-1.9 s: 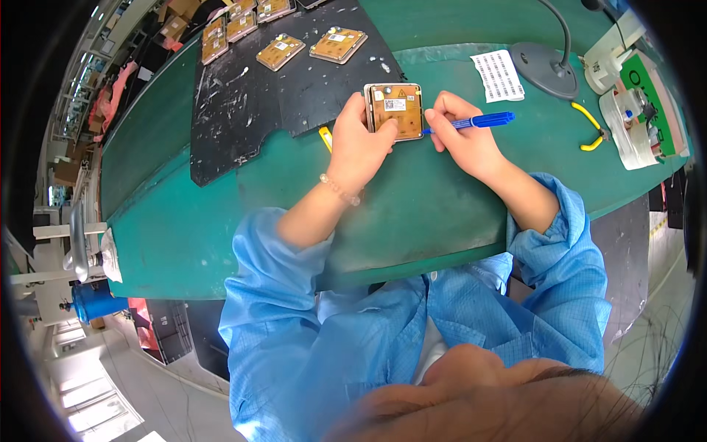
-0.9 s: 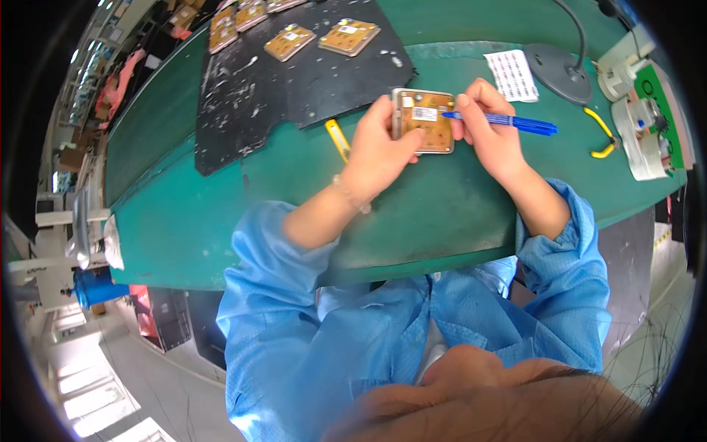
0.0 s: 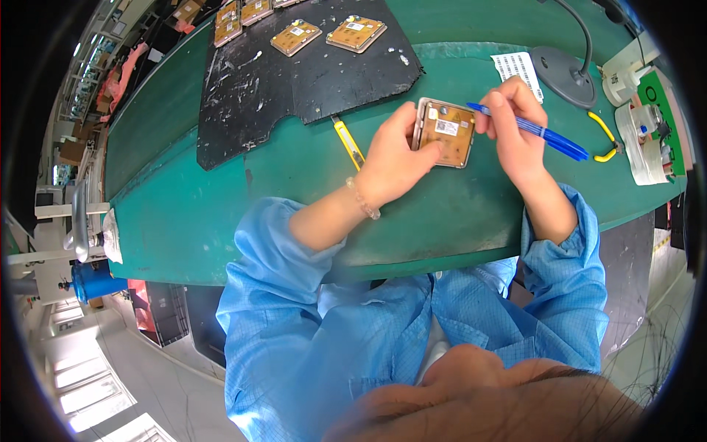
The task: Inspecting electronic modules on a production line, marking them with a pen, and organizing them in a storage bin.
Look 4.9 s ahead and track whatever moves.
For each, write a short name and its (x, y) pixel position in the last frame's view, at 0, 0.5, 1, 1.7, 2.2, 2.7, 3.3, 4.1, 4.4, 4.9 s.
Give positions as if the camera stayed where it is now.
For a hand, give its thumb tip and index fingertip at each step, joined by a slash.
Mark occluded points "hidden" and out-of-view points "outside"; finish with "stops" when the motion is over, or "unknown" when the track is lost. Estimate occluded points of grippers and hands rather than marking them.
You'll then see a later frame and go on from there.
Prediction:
blue marker pen: (528, 127) (517, 135) (546, 136) (522, 145) (486, 152) (496, 144) (509, 143) (484, 156) (476, 163) (496, 156)
square module with orange circuit board and black face: (444, 134) (455, 146) (457, 145) (446, 125) (437, 111) (459, 104) (452, 106) (435, 120) (430, 126) (447, 120)
left hand: (436, 146)/(431, 125) (449, 159)/(445, 133) (448, 158)/(446, 133) (434, 130)/(442, 106) (405, 96)/(430, 93) (428, 121)/(428, 82) (437, 133)/(425, 87) (448, 143)/(432, 93) (447, 137)/(437, 101) (425, 120)/(417, 88)
right hand: (492, 94)/(494, 111) (471, 107)/(479, 122) (535, 90)/(501, 80) (480, 126)/(481, 59) (446, 151)/(453, 60) (447, 147)/(470, 46) (457, 153)/(460, 52) (431, 162)/(443, 76) (428, 166)/(440, 84) (443, 166)/(456, 74)

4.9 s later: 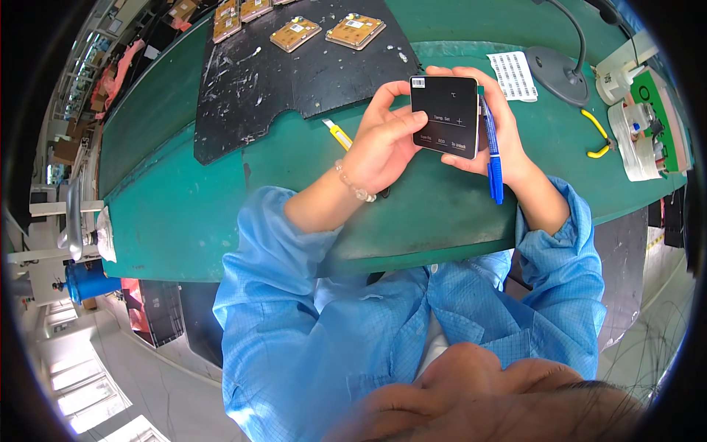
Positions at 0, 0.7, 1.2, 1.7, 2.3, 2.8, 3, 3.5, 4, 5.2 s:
blue marker pen: (493, 149) (461, 150) (472, 146) (506, 121) (481, 104) (479, 105) (477, 105) (482, 108) (527, 98) (476, 97)
square module with orange circuit board and black face: (445, 115) (428, 131) (423, 121) (418, 108) outside (487, 2) (476, 12) (269, 144) (199, 299) hidden
left hand: (424, 114)/(416, 84) (438, 124)/(441, 114) (420, 109)/(427, 100) (419, 97)/(422, 89) outside outside (481, 1)/outside (251, 142)/(258, 117) (192, 304)/(192, 297) (262, 323)/(252, 322)
right hand: (441, 158)/(455, 70) (441, 159)/(426, 82) (441, 156)/(440, 66) (473, 94)/(485, 42) (456, 100)/(450, 62) (455, 102)/(447, 66) (454, 105)/(446, 67) (452, 107)/(447, 73) (493, 86)/(484, 65) (439, 80)/(436, 72)

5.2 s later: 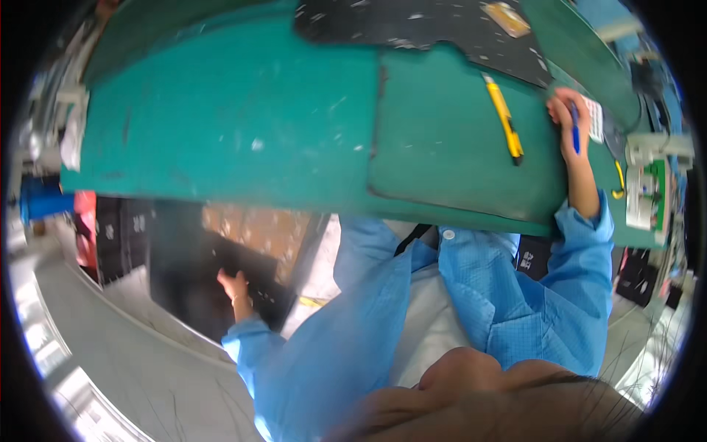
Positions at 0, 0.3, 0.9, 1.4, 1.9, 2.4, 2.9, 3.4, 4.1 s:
blue marker pen: (576, 127) (573, 134) (553, 123) (574, 128) (586, 137) (594, 143) (581, 137) (584, 139) (590, 142)
square module with orange circuit board and black face: outside outside outside (572, 85) (563, 99) (542, 97) (541, 96) (541, 96) (550, 113)
left hand: (238, 269)/(225, 266) (127, 167)/(111, 165) outside (553, 101)/(576, 64) (557, 98)/(554, 76) (539, 99)/(534, 87) (539, 99)/(531, 85) (538, 99)/(532, 86) (547, 116)/(542, 102)
right hand: (556, 100)/(554, 92) (562, 99)/(554, 91) (551, 104)/(557, 91) (565, 107)/(557, 83) (568, 112)/(567, 95) (584, 112)/(570, 98) (560, 115)/(561, 127) unknown

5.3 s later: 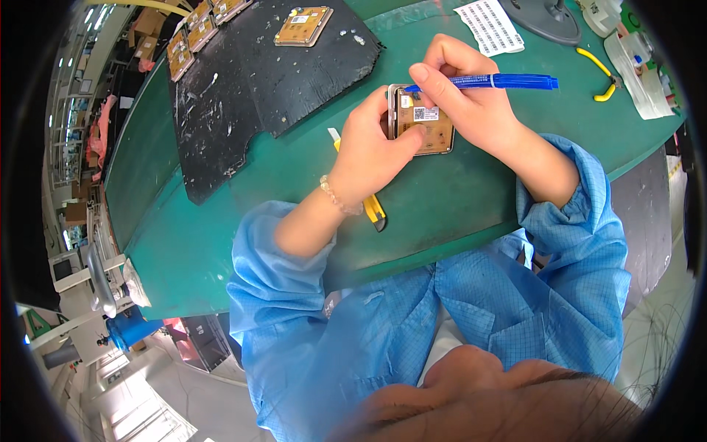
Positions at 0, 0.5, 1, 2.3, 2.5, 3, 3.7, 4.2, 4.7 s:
blue marker pen: (484, 82) (506, 78) (508, 82) (462, 108) (469, 99) (469, 109) (451, 123) (442, 141) (460, 133)
square module with orange circuit board and black face: (422, 120) (423, 118) (410, 102) (414, 67) (402, 69) (400, 81) (388, 91) (384, 102) (392, 94)
left hand: (420, 129)/(415, 110) (419, 128)/(416, 102) (405, 111)/(403, 86) (399, 101)/(406, 68) (392, 105)/(399, 63) (400, 112)/(401, 61) (414, 118)/(395, 63) (394, 112)/(393, 76) (370, 103)/(383, 61)
right hand: (412, 73)/(435, 85) (431, 53)/(432, 57) (494, 76)/(486, 54) (403, 125)/outside (409, 122)/(401, 9) (410, 132)/(398, 23) (396, 140)/(384, 43) (390, 144)/(376, 58) (401, 154)/(385, 45)

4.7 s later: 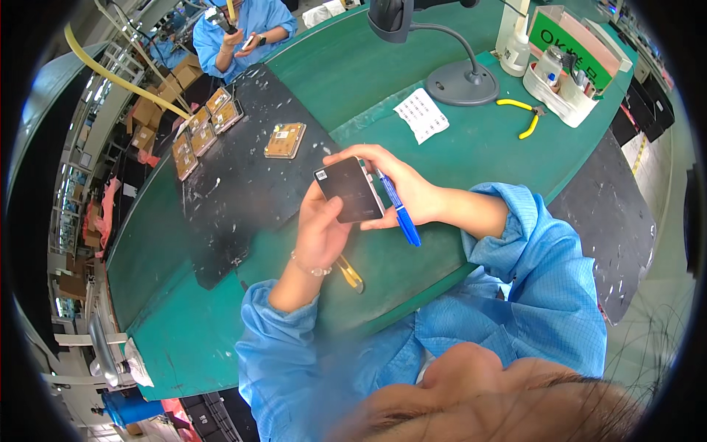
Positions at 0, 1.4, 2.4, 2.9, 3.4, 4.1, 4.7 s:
blue marker pen: (399, 207) (383, 202) (387, 193) (395, 198) (396, 201) (389, 202) (427, 139)
square module with orange circuit board and black face: (350, 190) (349, 199) (338, 183) (371, 70) (375, 65) (219, 238) (275, 418)
left hand: (337, 198)/(343, 166) (341, 190)/(343, 171) (331, 170)/(331, 164) (370, 57)/(364, 53) (374, 51)/(368, 49) (203, 236)/(201, 218) (269, 419)/(267, 415)
right hand: (362, 231)/(340, 157) (371, 223)/(335, 165) (365, 204)/(341, 140) (365, 196)/(352, 146) (372, 184)/(358, 156) (371, 182)/(351, 171) (401, 129)/(388, 110)

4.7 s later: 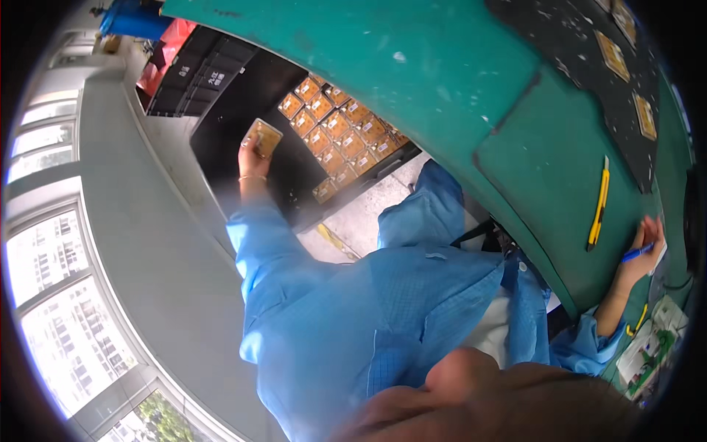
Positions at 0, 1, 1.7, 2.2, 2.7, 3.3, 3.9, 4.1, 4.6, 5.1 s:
blue marker pen: (637, 253) (630, 248) (629, 229) (626, 225) (640, 247) (647, 256) (649, 246) (648, 246) (651, 253) (652, 263)
square module with orange circuit board and black face: (612, 55) hidden (614, 54) (665, 137) (658, 238) (643, 215) (641, 215) (642, 214) (641, 214) (638, 228)
left hand: (256, 134)/(258, 127) (263, 147)/(255, 141) (586, 42)/(612, 27) (642, 127)/(665, 108) (640, 230)/(675, 216) (637, 213)/(638, 200) (635, 215)/(636, 200) (636, 216)/(637, 201) (635, 215)/(636, 200) (632, 230)/(634, 217)
right hand: (645, 229)/(657, 220) (641, 223)/(650, 211) (637, 216)/(654, 208) (635, 210)/(645, 196) (646, 227)/(648, 216) (660, 234)/(663, 219) (644, 222)/(637, 239) (644, 221)/(637, 238) (648, 224)/(640, 239) (655, 230)/(646, 243)

